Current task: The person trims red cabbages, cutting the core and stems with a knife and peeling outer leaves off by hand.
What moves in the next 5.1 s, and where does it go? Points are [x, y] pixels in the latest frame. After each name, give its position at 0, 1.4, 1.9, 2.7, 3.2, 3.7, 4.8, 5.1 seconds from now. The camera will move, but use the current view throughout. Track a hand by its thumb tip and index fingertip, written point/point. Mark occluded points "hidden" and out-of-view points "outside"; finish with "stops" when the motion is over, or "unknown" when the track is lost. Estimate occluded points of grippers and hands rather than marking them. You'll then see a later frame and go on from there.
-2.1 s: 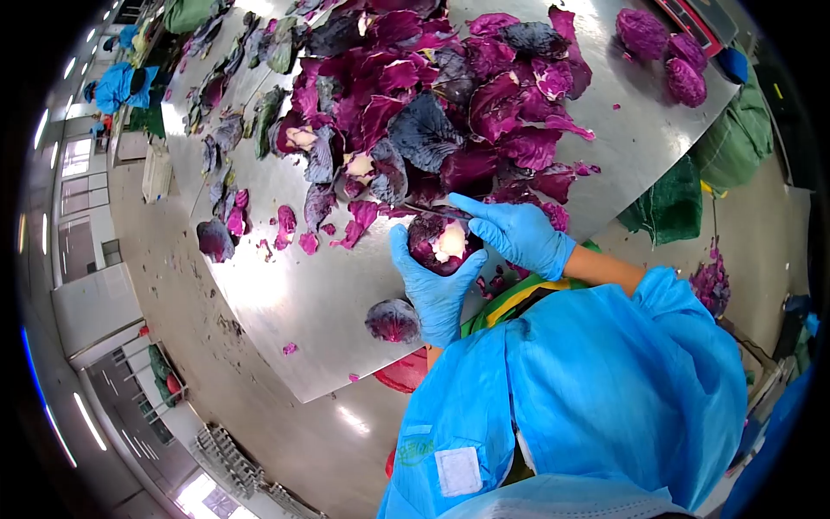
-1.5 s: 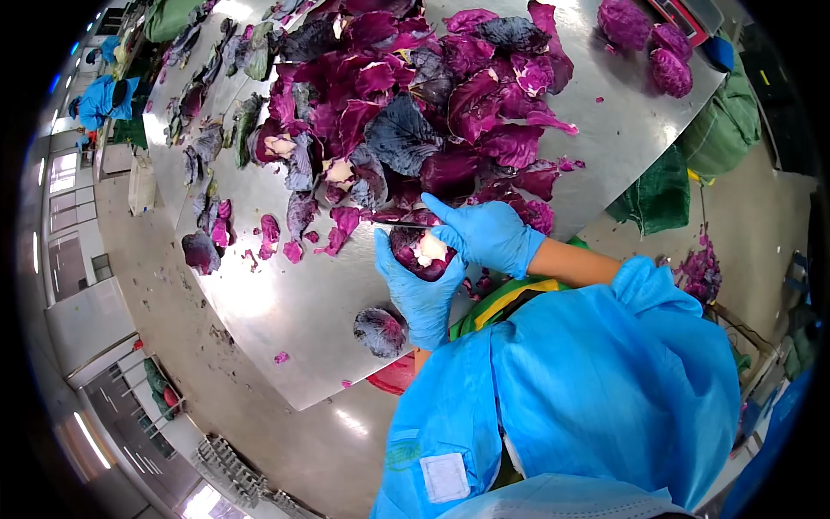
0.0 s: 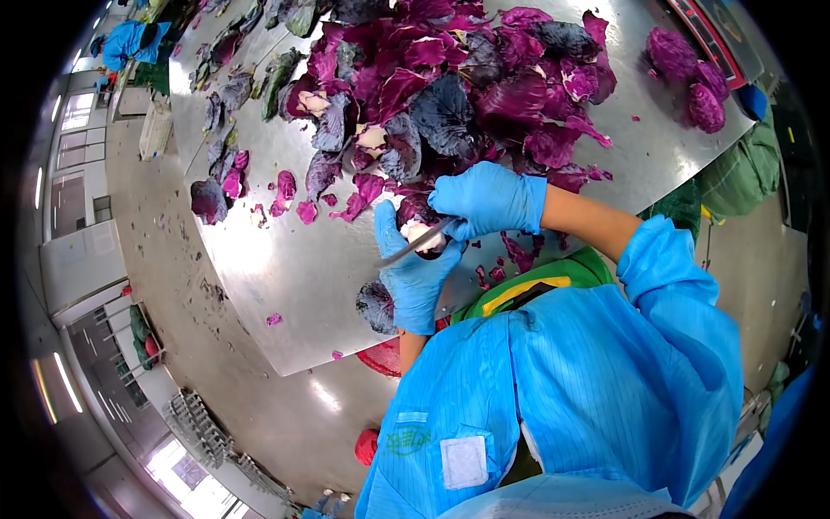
red cabbage head: [421, 227] [431, 226] [436, 224] [441, 224] [433, 226] [431, 216] [409, 259] [424, 248]
curved steel knife: [419, 241] [431, 212] [431, 204] [449, 178] [435, 205] [428, 193] [473, 86] [459, 127]
large purple cabbage leaf: hidden hidden hidden hidden hidden hidden [468, 157] [521, 113]
left hand: [456, 238]/[387, 204] [466, 236]/[393, 202] [472, 229]/[402, 201] [477, 231]/[400, 205] [468, 236]/[394, 200] [468, 229]/[398, 195] [398, 282]/[376, 248] [437, 267]/[383, 223]
right hand: [450, 230]/[443, 205] [463, 227]/[473, 220] [470, 219]/[477, 210] [481, 202]/[485, 199] [468, 223]/[475, 214] [466, 196]/[468, 187] [494, 124]/[489, 101] [463, 176]/[455, 133]

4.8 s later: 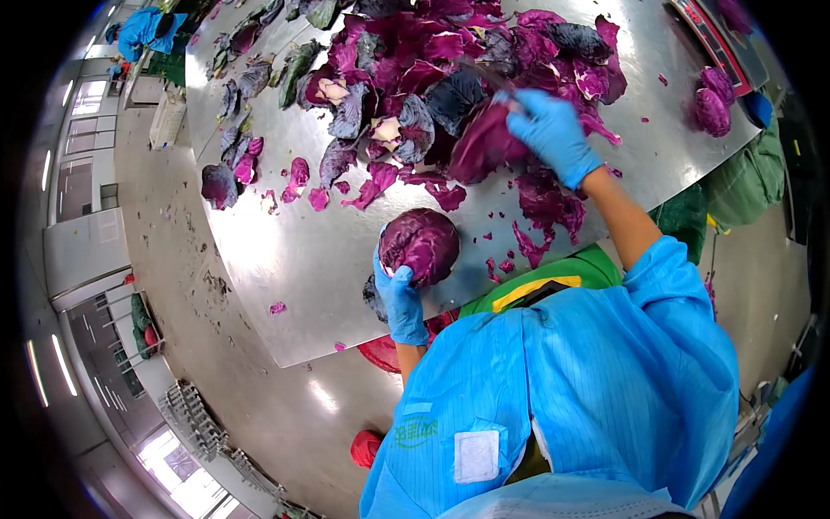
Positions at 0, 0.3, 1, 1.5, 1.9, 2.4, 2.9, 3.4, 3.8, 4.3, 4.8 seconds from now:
red cabbage head: [420, 247] [436, 234] [446, 228] [445, 251] [442, 225] [465, 208] [463, 207] [469, 201] [474, 212] [452, 250] [461, 209]
curved steel knife: [490, 78] [476, 116] [441, 207] [438, 194] [435, 183] [501, 186] [465, 186] [467, 160] [473, 144] [534, 91] [452, 176]
large purple cabbage leaf: [485, 143] [538, 95] [538, 95] hidden hidden hidden hidden hidden hidden hidden hidden
left hand: [409, 267]/[388, 235] [449, 253]/[397, 208] [458, 239]/[411, 191] [460, 278]/[406, 222] [463, 255]/[397, 209] [490, 230]/[423, 185] [485, 223]/[426, 183] [494, 220]/[431, 180] [496, 236]/[433, 187] [451, 259]/[415, 221] [477, 223]/[430, 177]
right hand: [510, 114]/[505, 93] [480, 159]/[473, 118] [464, 214]/[456, 193] [506, 141]/[504, 126] [460, 216]/[450, 177] [527, 213]/[525, 209] [495, 201]/[506, 197] [507, 175]/[513, 172] [482, 183]/[479, 155] [522, 146]/[522, 130] [470, 207]/[457, 164]

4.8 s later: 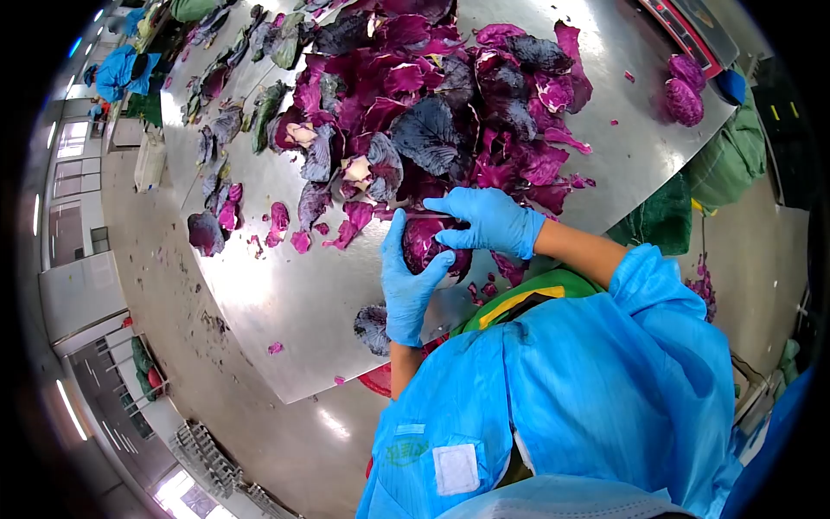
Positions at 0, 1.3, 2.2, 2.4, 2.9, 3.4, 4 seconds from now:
red cabbage head: [434, 244] [421, 256] [422, 255] [411, 275] [426, 246] [433, 242] [437, 242]
curved steel knife: [421, 213] hidden [458, 147] [527, 59] [408, 233] [419, 253] [423, 211]
left hand: [451, 256]/[402, 215] [417, 279]/[380, 247] [405, 276]/[385, 238] [376, 295]/[384, 244] [433, 254]/[402, 211] [448, 254]/[404, 208] [452, 264]/[410, 211]
right hand: [442, 241]/[426, 199] [470, 180]/[471, 170] [483, 196]/[458, 193] [523, 124]/[502, 108] [438, 251]/[405, 208] [454, 223]/[450, 208] [449, 245]/[416, 202]

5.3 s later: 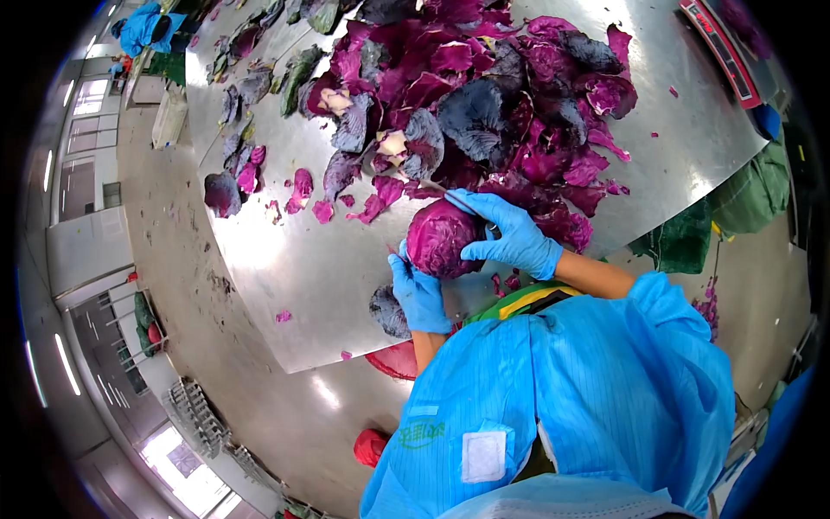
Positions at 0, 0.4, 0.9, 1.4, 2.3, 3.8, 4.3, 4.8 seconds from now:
red cabbage head: [445, 239] [444, 268] [449, 253] [465, 261] [455, 260] [461, 241] [467, 237] [458, 235]
curved steel knife: [441, 189] [459, 208] [481, 227] [476, 216] [468, 199] hidden [457, 186] [457, 194]
left hand: [392, 253]/[404, 233] [432, 284]/[411, 256] [450, 263]/[409, 233] [488, 294]/[422, 241] [481, 297]/[414, 247] [494, 260]/[424, 228] [497, 257]/[430, 217] [490, 256]/[413, 206]
right hand: [465, 261]/[455, 197] [465, 252]/[463, 224] [472, 234]/[457, 220] [507, 170]/[502, 121] [481, 237]/[479, 218] [492, 242]/[488, 231] [474, 235]/[479, 219] [472, 243]/[466, 194]

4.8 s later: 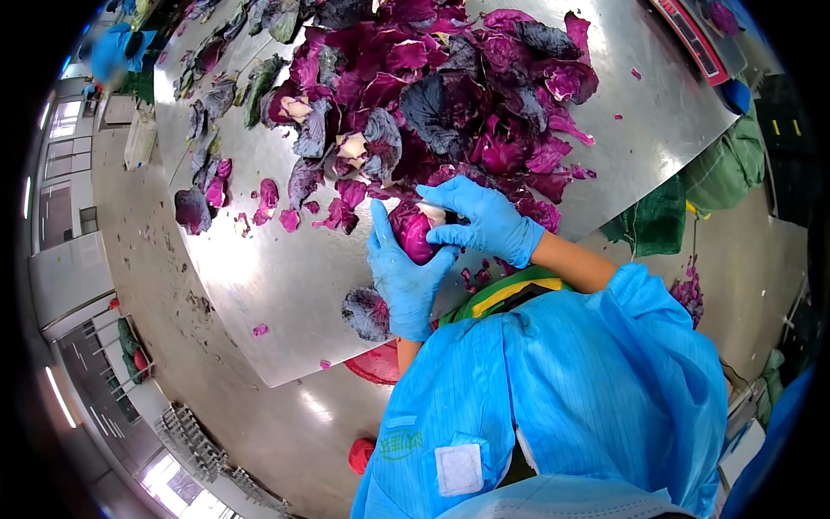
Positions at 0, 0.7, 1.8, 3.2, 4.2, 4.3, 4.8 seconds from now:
red cabbage head: [420, 231] [437, 233] [401, 240] [401, 237] [411, 243] [413, 243] [414, 252]
curved steel knife: [416, 189] [417, 199] [409, 229] [401, 181] [401, 204] [407, 185] [417, 189]
left hand: [455, 250]/[373, 205] [473, 251]/[396, 207] [437, 255]/[353, 228] [438, 243]/[357, 234] [424, 272]/[372, 221] [425, 270]/[374, 219] [428, 286]/[377, 229]
right hand: [435, 237]/[425, 188] [460, 233]/[437, 194] [453, 246]/[446, 238] [414, 196]/[428, 182] [422, 237]/[425, 201] [421, 229]/[425, 205] [461, 191]/[467, 183]

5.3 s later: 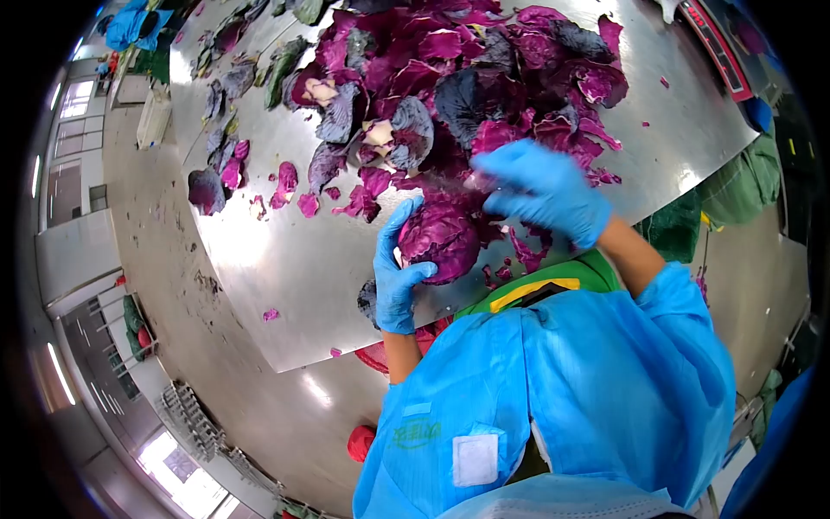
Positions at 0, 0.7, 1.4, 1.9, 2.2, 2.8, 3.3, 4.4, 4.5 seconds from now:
red cabbage head: [440, 243] [451, 244] [448, 236] [448, 233] [449, 234] [446, 235] [455, 236] [467, 240] [472, 245]
curved steel knife: [442, 198] [438, 222] [432, 246] [448, 203] [430, 258] hidden hidden [460, 201] [461, 203]
left hand: [440, 270]/[410, 207] [450, 275]/[430, 206] [452, 250]/[426, 192] [455, 254]/[427, 193] [453, 251]/[425, 194] [458, 275]/[419, 216] [484, 264]/[416, 210] [491, 269]/[423, 207] [495, 281]/[427, 209]
right hand: [500, 199]/[482, 163] [467, 188]/[456, 176] [466, 228]/[461, 205] [464, 203]/[439, 177] [457, 225]/[436, 212] [482, 174]/[468, 131] [446, 226]/[436, 203] [490, 224]/[473, 190] [499, 208]/[489, 188]

